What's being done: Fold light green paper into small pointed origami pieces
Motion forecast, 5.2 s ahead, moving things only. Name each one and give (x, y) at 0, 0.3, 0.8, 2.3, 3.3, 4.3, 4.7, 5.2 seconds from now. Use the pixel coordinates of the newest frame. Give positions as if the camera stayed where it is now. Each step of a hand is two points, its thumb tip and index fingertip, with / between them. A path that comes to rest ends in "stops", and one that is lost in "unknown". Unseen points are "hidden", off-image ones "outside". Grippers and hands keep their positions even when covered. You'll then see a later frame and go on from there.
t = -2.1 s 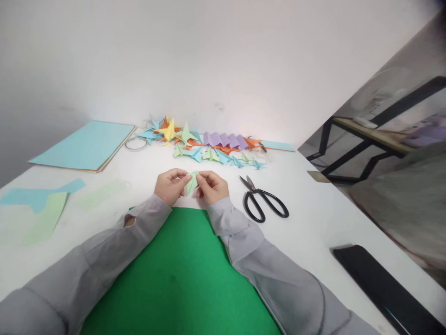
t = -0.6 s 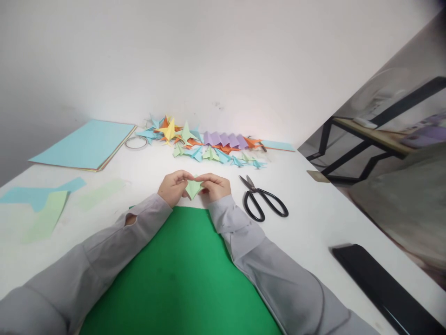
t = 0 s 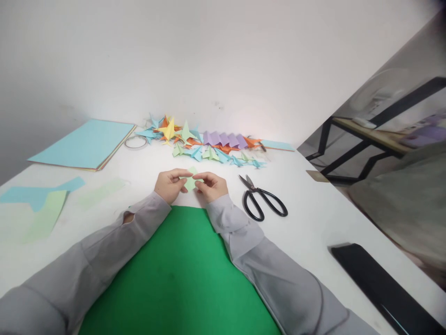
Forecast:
left hand: (190, 180)/(192, 175) (193, 179)/(193, 173) (196, 187)/(195, 172) (194, 176)/(191, 172) (192, 174)/(187, 175) (195, 185)/(193, 174) (194, 186)/(193, 171) (191, 180)/(193, 169)

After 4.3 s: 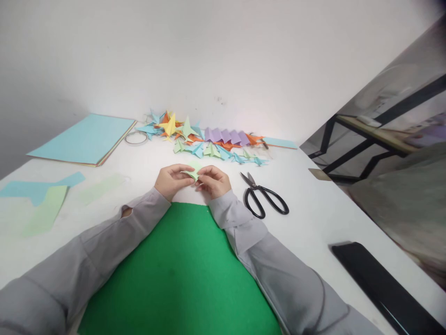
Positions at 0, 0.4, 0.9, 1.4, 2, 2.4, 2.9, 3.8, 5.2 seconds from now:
light green folded origami paper: (193, 173) (193, 173) (191, 173) (195, 177) (194, 180) (193, 181) (193, 177) (194, 185) (195, 181)
left hand: (196, 181)/(194, 170) (195, 182)/(194, 167) (192, 176)/(194, 165) (195, 178)/(194, 169) (196, 175)/(193, 173) (194, 177)/(193, 174) (192, 172)/(191, 174) (195, 174)/(199, 172) (191, 174)/(194, 170)

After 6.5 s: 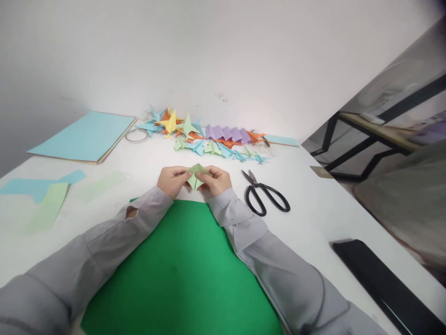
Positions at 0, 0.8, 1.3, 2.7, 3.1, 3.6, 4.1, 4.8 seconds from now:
light green folded origami paper: (196, 176) (196, 176) (201, 174) (197, 179) (196, 181) (200, 181) stops
left hand: (196, 174)/(196, 172) (191, 163)/(194, 169) (196, 165)/(196, 173) (201, 179)/(195, 170) (198, 176)/(194, 170) (198, 177)/(194, 175) (200, 178)/(198, 178) (202, 179)/(204, 175)

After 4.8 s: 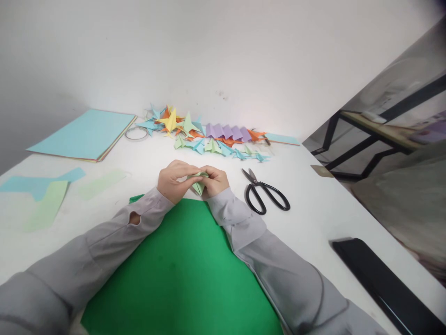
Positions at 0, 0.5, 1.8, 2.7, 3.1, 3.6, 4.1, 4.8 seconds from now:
left hand: (202, 178)/(203, 174) (203, 179)/(203, 177) (203, 180)/(207, 183) (193, 180)/(205, 174) (196, 175)/(203, 175) (202, 179)/(204, 181) (203, 180)/(205, 183) (204, 179)/(204, 173)

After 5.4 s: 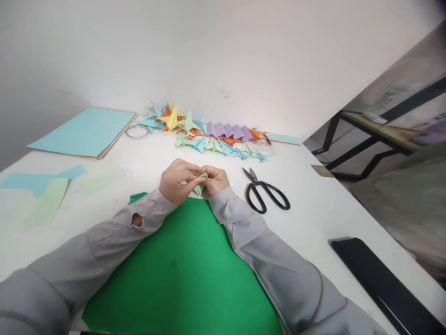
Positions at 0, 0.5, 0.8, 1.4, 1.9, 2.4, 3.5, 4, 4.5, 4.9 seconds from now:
light green folded origami paper: (200, 182) (199, 185) (198, 188) (202, 176) (201, 175) (200, 175) (202, 173) (201, 172) (201, 173) (196, 172)
left hand: (206, 177)/(201, 182) (207, 180)/(204, 183) (206, 180)/(206, 184) (193, 174)/(201, 164) (196, 172)/(200, 166) (195, 171)/(195, 168) (207, 179)/(193, 170) (209, 181)/(195, 175) (203, 175)/(193, 164) (199, 169)/(194, 170)
right hand: (196, 179)/(194, 175) (195, 179)/(193, 176) (194, 178)/(193, 178) (200, 172)/(201, 168) (200, 171)/(201, 166) (197, 172)/(199, 168) (200, 170)/(199, 163) (204, 171)/(201, 161) (200, 172)/(199, 165) (195, 173)/(195, 170)

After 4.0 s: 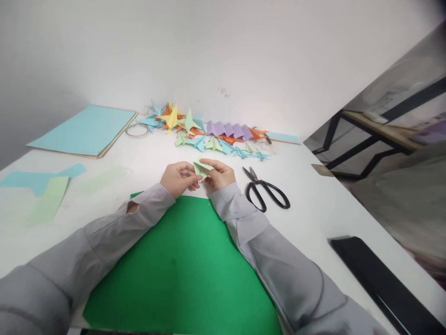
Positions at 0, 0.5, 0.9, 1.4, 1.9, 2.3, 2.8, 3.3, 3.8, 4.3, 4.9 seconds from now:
light green folded origami paper: (201, 171) (202, 172) (197, 171) (196, 174) (196, 176) (196, 178) (197, 180) (197, 178) (194, 168) stops
left hand: (210, 180)/(196, 174) (203, 174)/(194, 163) (199, 168)/(194, 169) (200, 169)/(193, 169) (198, 172)/(196, 169) (197, 177)/(201, 178) (195, 180)/(198, 182) (197, 178)/(198, 180) (199, 167)/(195, 168) (199, 167)/(190, 166) (196, 163)/(193, 169)
right hand: (204, 170)/(201, 160) (200, 171)/(199, 164) (195, 172)/(195, 169) (198, 172)/(201, 169) (198, 171)/(198, 166) (198, 171)/(194, 169) (203, 163)/(198, 165) (208, 159)/(198, 166) (201, 165)/(199, 164) (198, 165)/(197, 165) (194, 168)/(198, 167)

